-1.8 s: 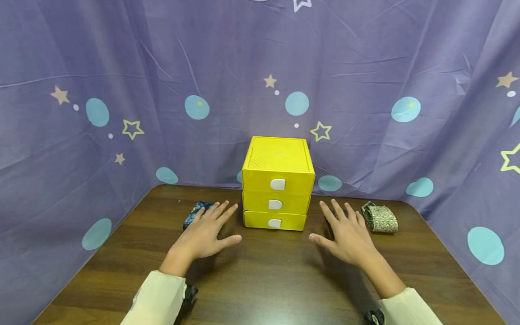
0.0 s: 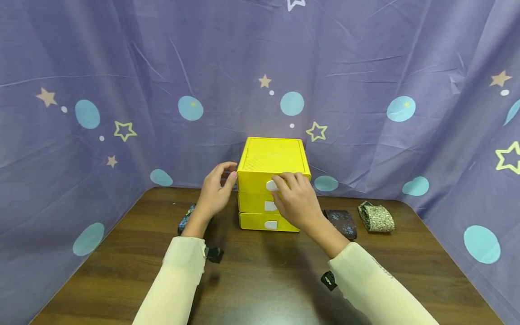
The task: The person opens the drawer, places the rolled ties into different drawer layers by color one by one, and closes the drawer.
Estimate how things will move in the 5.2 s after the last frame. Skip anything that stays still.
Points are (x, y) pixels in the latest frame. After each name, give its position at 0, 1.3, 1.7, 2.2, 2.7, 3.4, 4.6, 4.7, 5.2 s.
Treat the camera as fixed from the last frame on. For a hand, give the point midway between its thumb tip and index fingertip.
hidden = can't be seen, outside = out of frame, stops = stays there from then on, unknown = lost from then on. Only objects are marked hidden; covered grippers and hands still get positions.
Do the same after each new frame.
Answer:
yellow plastic drawer with white handle: (274, 183) (274, 184) (274, 184) (274, 184) (274, 185) (274, 189) (274, 193) stops
right hand: (267, 185) (265, 184) (264, 183) (265, 184) (266, 187) (266, 193) (265, 202) (265, 203) (263, 209)

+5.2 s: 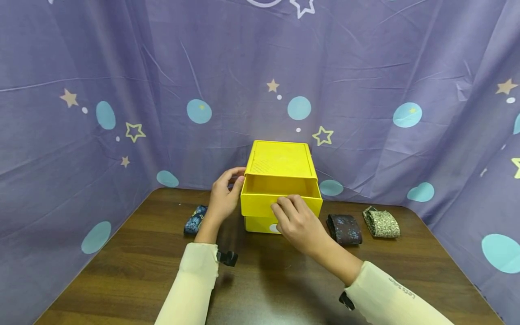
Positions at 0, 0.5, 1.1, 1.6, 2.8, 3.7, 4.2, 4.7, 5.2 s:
yellow plastic drawer with white handle: (281, 199) (281, 201) (281, 204) (280, 207) (280, 212) stops
right hand: (270, 211) (270, 213) (270, 218) (269, 224) (268, 237) (265, 242) (268, 239) (294, 203) (332, 186)

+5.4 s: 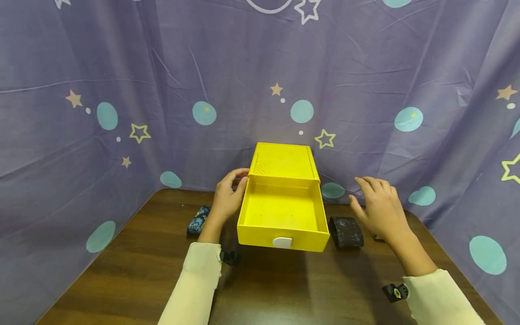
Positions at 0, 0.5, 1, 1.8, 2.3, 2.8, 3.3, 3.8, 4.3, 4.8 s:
rolled green-gold patterned tie: (382, 228) (382, 228) (385, 229) (382, 229) (381, 226) (383, 224) (386, 205) (378, 190) (368, 178) (353, 166)
right hand: (348, 189) (364, 205) (370, 223) (373, 227) (370, 225) (373, 222) (378, 203) (370, 185) (359, 174) (346, 163)

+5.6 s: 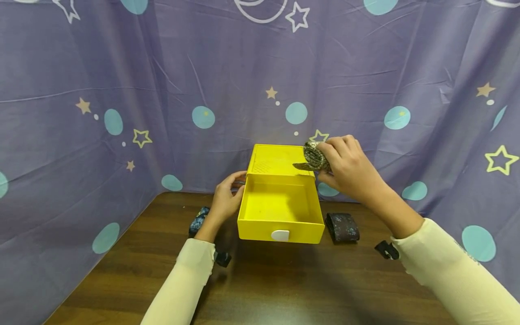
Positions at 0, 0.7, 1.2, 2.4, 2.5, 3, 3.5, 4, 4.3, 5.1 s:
rolled green-gold patterned tie: (317, 157) (289, 177) (282, 190) (284, 200) stops
right hand: (315, 157) (287, 179) (277, 194) (269, 206) (270, 206) (272, 195) (265, 199) (259, 226) (259, 240) (269, 243)

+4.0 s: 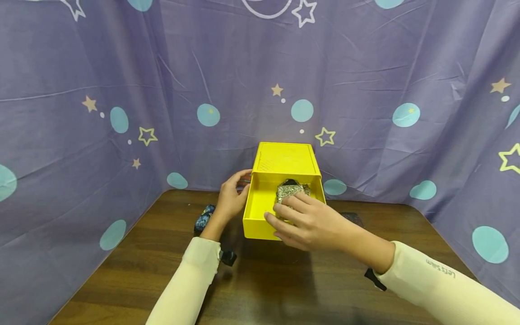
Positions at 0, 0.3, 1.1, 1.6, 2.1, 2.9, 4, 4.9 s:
right hand: (265, 225) (264, 239) (274, 242) (272, 240) (272, 238) (271, 232) (273, 220) (272, 216)

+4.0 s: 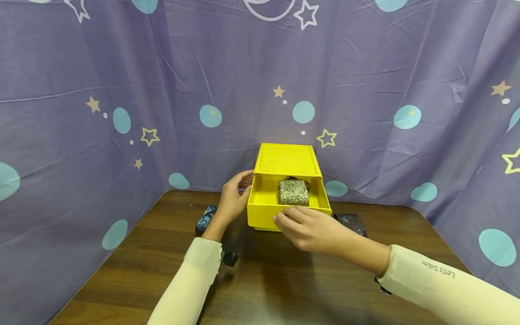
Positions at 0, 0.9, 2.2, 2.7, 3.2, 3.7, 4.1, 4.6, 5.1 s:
yellow plastic drawer with white handle: (289, 204) (288, 202) (289, 198) (288, 198) (288, 197) stops
right hand: (274, 220) (274, 216) (273, 209) (273, 208) (273, 206) (273, 203) (273, 202) (274, 200) (272, 198)

